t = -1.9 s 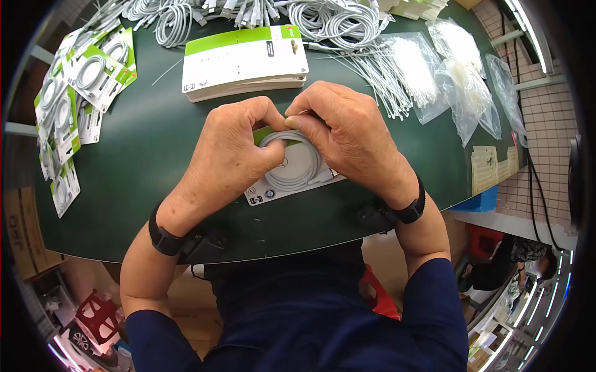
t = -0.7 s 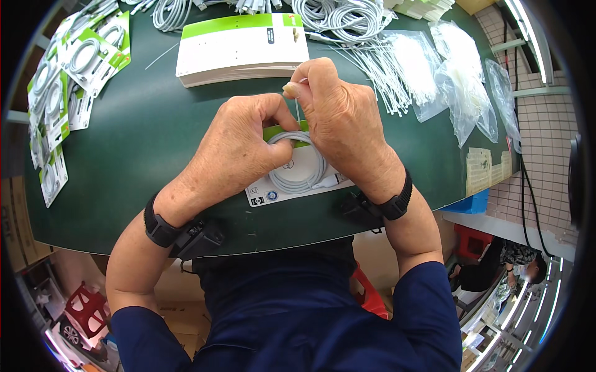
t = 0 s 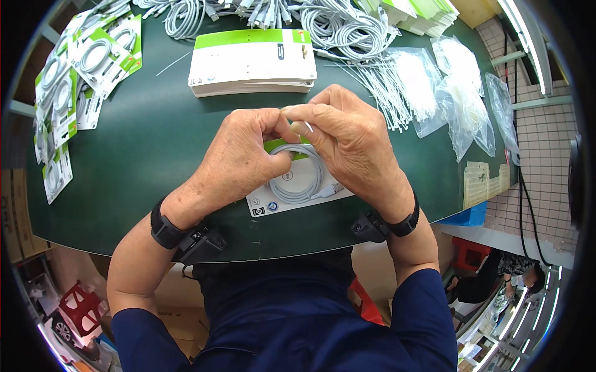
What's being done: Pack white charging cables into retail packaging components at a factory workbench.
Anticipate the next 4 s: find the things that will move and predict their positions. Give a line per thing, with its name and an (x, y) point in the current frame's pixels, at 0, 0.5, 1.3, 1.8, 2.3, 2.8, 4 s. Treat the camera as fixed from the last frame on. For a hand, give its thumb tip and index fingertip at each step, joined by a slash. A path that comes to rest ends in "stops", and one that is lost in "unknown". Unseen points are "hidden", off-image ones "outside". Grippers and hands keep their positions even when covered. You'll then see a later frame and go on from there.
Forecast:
green and white retail card with coiled cable: (298, 179) (296, 174) (294, 165) (292, 167) (290, 172) (305, 157) (315, 168)
white zip tie: (305, 126) (305, 160) (300, 144) (299, 143) (290, 146) (289, 139) (299, 153)
left hand: (285, 154)/(290, 145) (295, 153)/(297, 137) (272, 140)/(291, 124) (267, 144)/(290, 128) (276, 146)/(295, 130) (264, 142)/(288, 128) (270, 154)/(296, 139)
right hand: (302, 123)/(292, 109) (312, 162)/(290, 153) (316, 154)/(309, 163) (312, 153)/(309, 158) (307, 167)/(296, 165) (390, 75)/(387, 70) (319, 147)/(310, 120)

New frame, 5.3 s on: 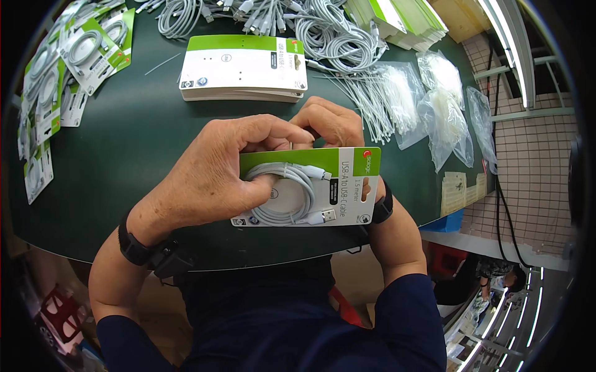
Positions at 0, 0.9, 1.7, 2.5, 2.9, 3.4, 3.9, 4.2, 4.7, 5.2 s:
green and white retail card with coiled cable: (307, 188) (301, 171) (288, 133) (274, 123) (276, 122) (277, 107) (288, 109) (286, 113) (298, 126) (289, 112)
white zip tie: (284, 170) (296, 125) hidden hidden hidden hidden hidden hidden hidden hidden
left hand: (272, 178)/(298, 156) (277, 171)/(289, 140) (261, 116)/(270, 65) (260, 106)/(256, 89) (276, 108)/(269, 82) (280, 142)/(281, 128) (269, 89)/(248, 51) (272, 102)/(273, 89) (290, 107)/(294, 95) (271, 101)/(280, 87)
right hand: (283, 144)/(297, 130) (316, 124)/(309, 119) (302, 137)/(298, 90) (296, 125)/(299, 92) (296, 120)/(302, 91) (298, 113)/(306, 86) (304, 118)/(315, 87) (307, 122)/(320, 90) (307, 112)/(335, 91) (339, 103)/(365, 82)

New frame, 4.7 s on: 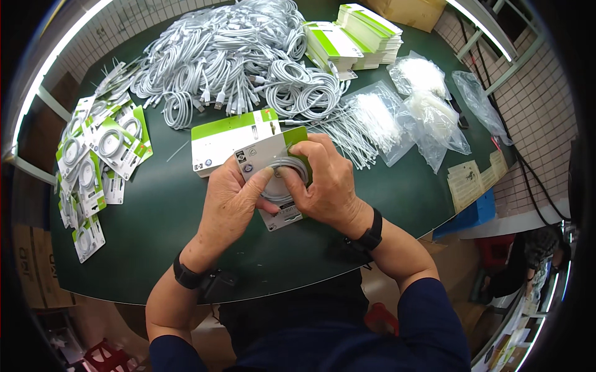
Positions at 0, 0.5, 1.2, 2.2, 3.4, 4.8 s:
green and white retail card with coiled cable: (280, 180) (270, 172) (198, 140) (204, 146) (247, 160) (250, 166)
white zip tie: hidden hidden hidden (343, 142) (310, 142) (321, 195)
left hand: (269, 169)/(273, 157) (253, 169)/(260, 156) (183, 166)/(178, 143) (190, 169)/(187, 143) (258, 182)/(247, 170) (266, 192)/(253, 188)
right hand: (286, 168)/(297, 147) (304, 154)/(317, 131) (340, 143)/(346, 140) (352, 141)/(353, 141) (311, 145)/(313, 148) (291, 192)/(295, 184)

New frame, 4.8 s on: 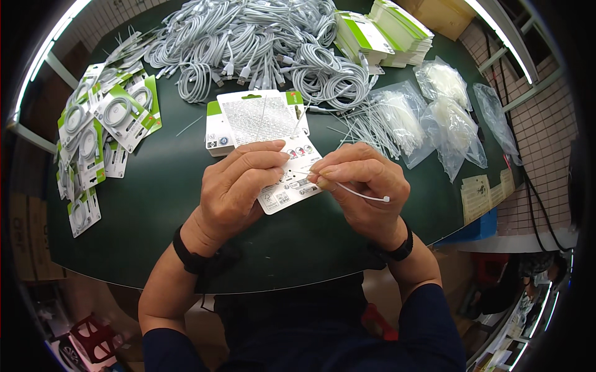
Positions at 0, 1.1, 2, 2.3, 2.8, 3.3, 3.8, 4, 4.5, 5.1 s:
green and white retail card with coiled cable: (272, 149) (275, 149) (314, 221) (325, 216) (285, 189) (292, 191) (290, 171) stops
white zip tie: (349, 190) (350, 170) (345, 206) (329, 173) (310, 179) (294, 183) (297, 192) (293, 188) (294, 188) (293, 209)
left hand: (286, 179)/(274, 174) (287, 181)/(276, 177) (313, 233)/(312, 233) (317, 215)/(305, 210) (271, 152)/(272, 155) (284, 162)/(283, 154) (281, 162)/(280, 141) (277, 159)/(275, 137) (272, 157)/(271, 136) (278, 160)/(278, 141)
right hand: (317, 182)/(324, 174) (320, 172)/(324, 167) (328, 237)/(327, 224) (323, 215)/(319, 207) (309, 191)/(304, 186) (303, 179)/(294, 175) (298, 189)/(300, 188) (292, 207)/(300, 205) (292, 215)/(304, 213) (290, 199)/(293, 196)

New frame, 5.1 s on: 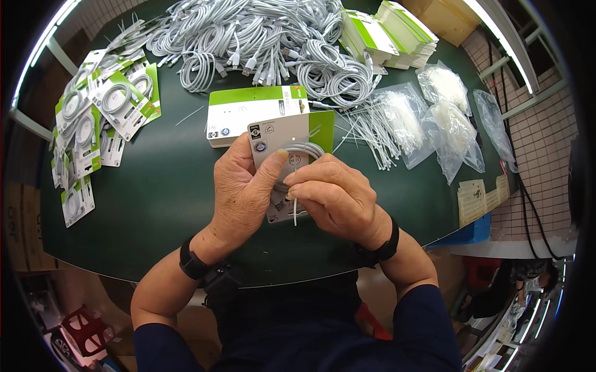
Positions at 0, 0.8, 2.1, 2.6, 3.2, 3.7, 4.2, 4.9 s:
green and white retail card with coiled cable: (291, 163) (296, 175) (295, 177) (296, 179) (297, 182) (297, 183) (323, 188) (330, 193)
white zip tie: (295, 203) (326, 156) (308, 174) (308, 173) (311, 176) (309, 175) (317, 185) (311, 182)
left hand: (282, 153)/(282, 134) (293, 160)/(294, 144) (294, 161)/(296, 144) unknown
right hand: (292, 192)/(296, 189) (308, 175)/(320, 169) (315, 174)/(312, 171) (315, 174)/(313, 170) (313, 166)/(312, 164) (321, 161)/(314, 152) (327, 143)/(318, 145) (311, 144)/(319, 142)

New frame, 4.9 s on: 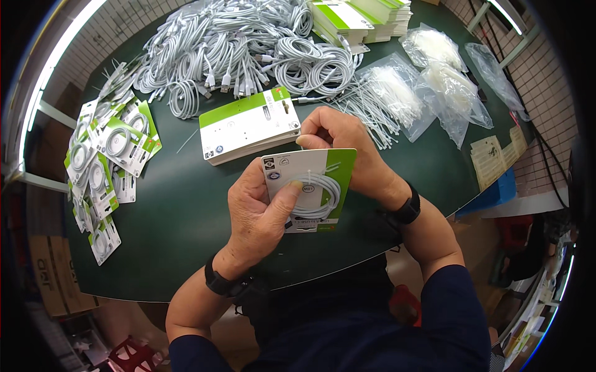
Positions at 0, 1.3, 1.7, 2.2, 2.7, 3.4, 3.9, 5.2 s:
green and white retail card with coiled cable: (309, 190) (283, 168) (257, 165) (71, 187) (78, 162) stops
coiled white charging cable: (184, 99) (184, 99) (184, 99) (184, 99) (184, 99) (135, 98) (256, 164) (308, 106)
left hand: (297, 182)/(291, 161) (281, 147)/(272, 127) (273, 165)/(270, 147) (97, 167)/(108, 162) (193, 114)/(173, 99) (134, 98)/(135, 100) (233, 125)/(240, 137) (287, 173)/(277, 154)
right hand: (301, 141)/(308, 138) (314, 154)/(299, 141) (321, 136)/(303, 120) (303, 153)/(293, 138) (296, 162)/(290, 155) (294, 169)/(289, 162) (321, 134)/(312, 132) (342, 101)/(317, 100)

